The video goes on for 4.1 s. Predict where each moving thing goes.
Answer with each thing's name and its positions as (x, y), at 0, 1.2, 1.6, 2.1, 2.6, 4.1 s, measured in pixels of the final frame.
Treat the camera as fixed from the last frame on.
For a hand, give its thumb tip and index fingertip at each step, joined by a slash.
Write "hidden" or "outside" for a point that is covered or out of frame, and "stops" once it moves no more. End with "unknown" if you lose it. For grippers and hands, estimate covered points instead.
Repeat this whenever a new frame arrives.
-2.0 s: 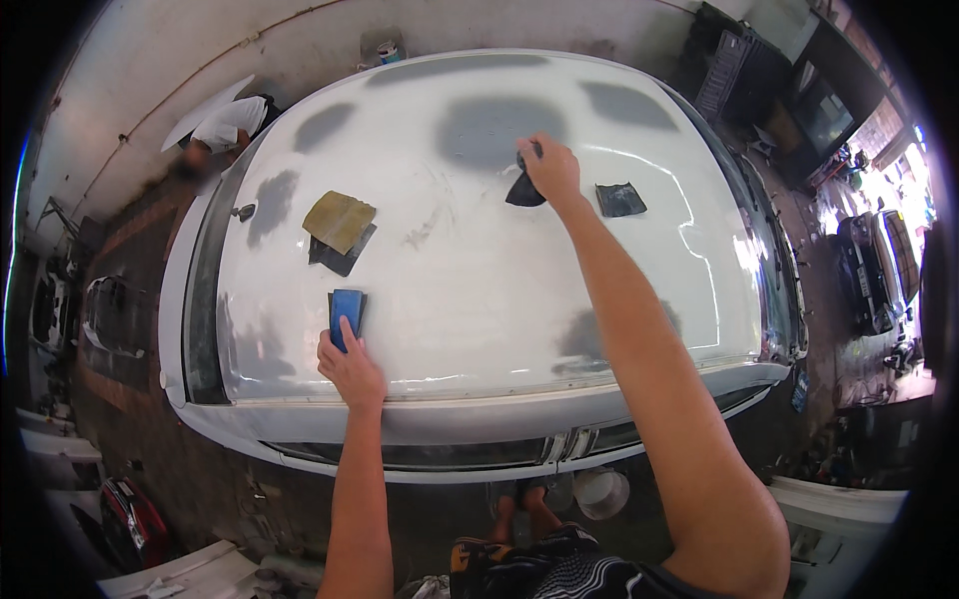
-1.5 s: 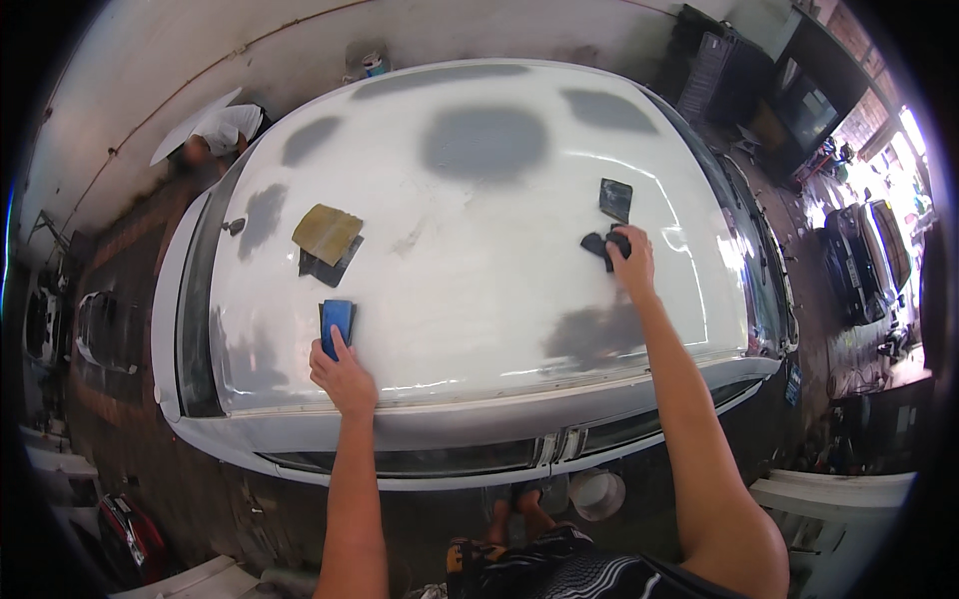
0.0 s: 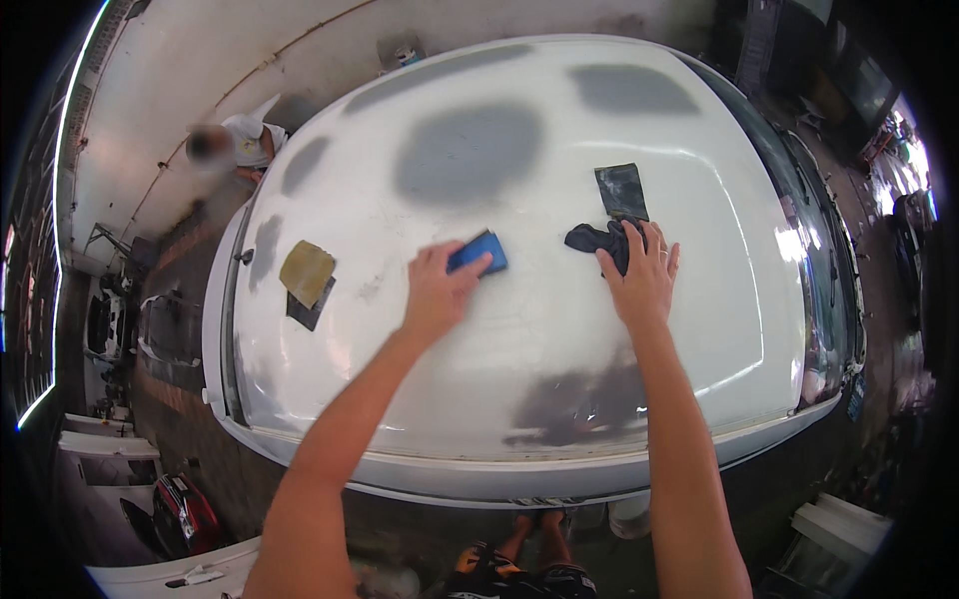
blue sanding block with sandpaper: (472, 258) (468, 226) (501, 232) (468, 159) (403, 149) (514, 311)
left hand: (473, 279)/(486, 257) (479, 241)/(484, 224) (516, 240)/(521, 222) (477, 169)/(485, 157) (421, 155)/(419, 141) (514, 293)/(524, 274)

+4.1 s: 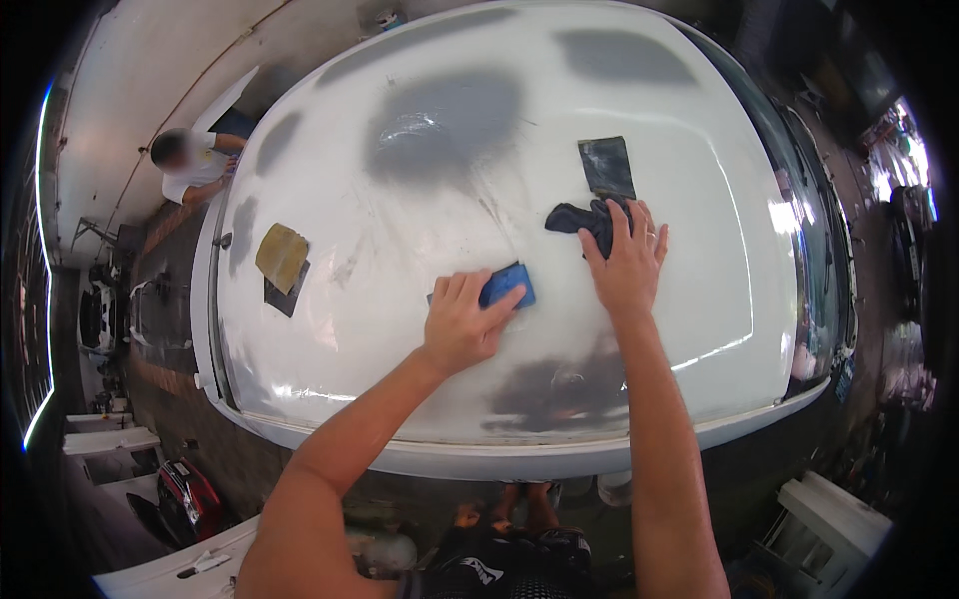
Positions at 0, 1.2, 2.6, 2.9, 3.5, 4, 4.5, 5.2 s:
blue sanding block with sandpaper: (496, 291) (443, 224) (501, 224) (526, 224) (518, 186) (467, 280) (454, 230) (456, 245)
crumpled black cloth: (587, 223) (574, 214) (585, 216) (611, 211) (600, 206) stops
left hand: (496, 272)/(507, 252) (459, 236)/(465, 213) (517, 236)/(520, 218) (545, 225)/(545, 206) (532, 194)/(529, 177) (486, 276)/(487, 259) (471, 231)/(466, 216) (469, 251)/(466, 238)
right hand: (588, 230)/(615, 201) (575, 223)/(603, 191) (586, 227)/(612, 198) (609, 221)/(638, 201) stops

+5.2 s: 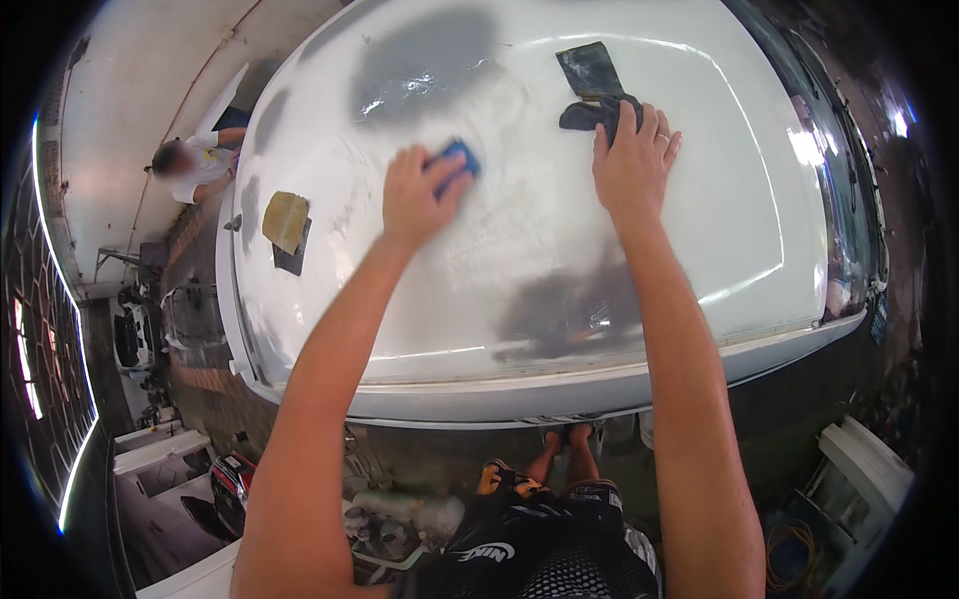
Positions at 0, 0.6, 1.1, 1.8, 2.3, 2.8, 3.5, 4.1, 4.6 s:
blue sanding block with sandpaper: (447, 169) (487, 176) (447, 145) (410, 126) (410, 126) (409, 116) (439, 202) (479, 65) (463, 39)
crumpled black cloth: (599, 115) (608, 117) (603, 115) (591, 120) (583, 145) (564, 167) stops
left hand: (466, 178)/(461, 164) (503, 188)/(498, 169) (461, 155)/(455, 141) (409, 246)/(394, 223) (383, 278)/(351, 261) (382, 282)/(348, 265) (383, 283)/(349, 266) (388, 285)/(352, 263) (391, 283)/(354, 260)
right hand: (602, 129)/(628, 107) (605, 129)/(631, 107) (601, 128)/(626, 106) (602, 128)/(626, 104) (615, 148)/(638, 118) (412, 111)/(470, 90) (481, 216)/(462, 195) (505, 74)/(501, 61) (488, 43)/(485, 31)

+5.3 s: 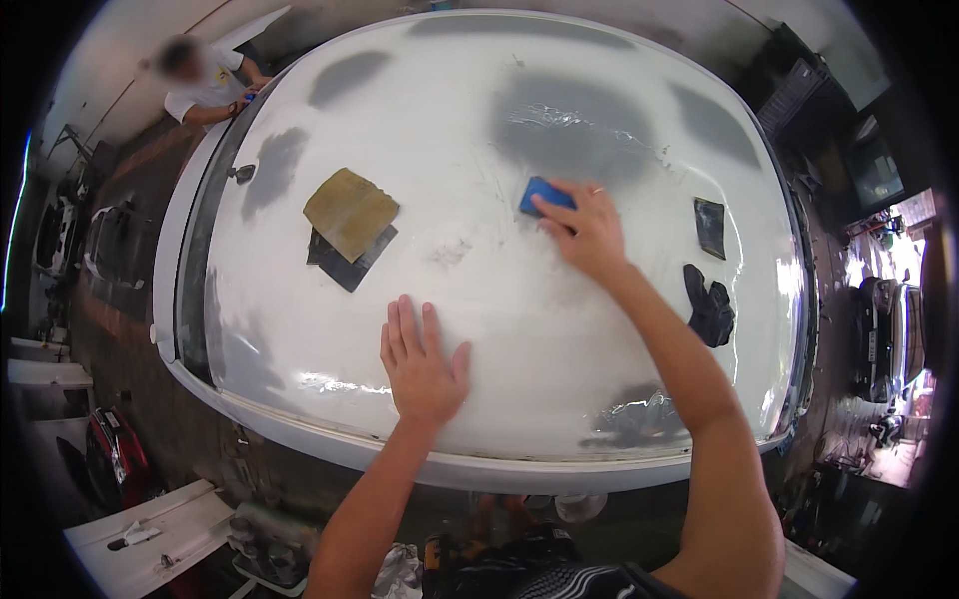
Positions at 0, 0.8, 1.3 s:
blue sanding block with sandpaper: (557, 201) (564, 189) (650, 127)
right hand: (548, 194)/(542, 179) (553, 206)/(545, 190) (637, 134)/(643, 119)

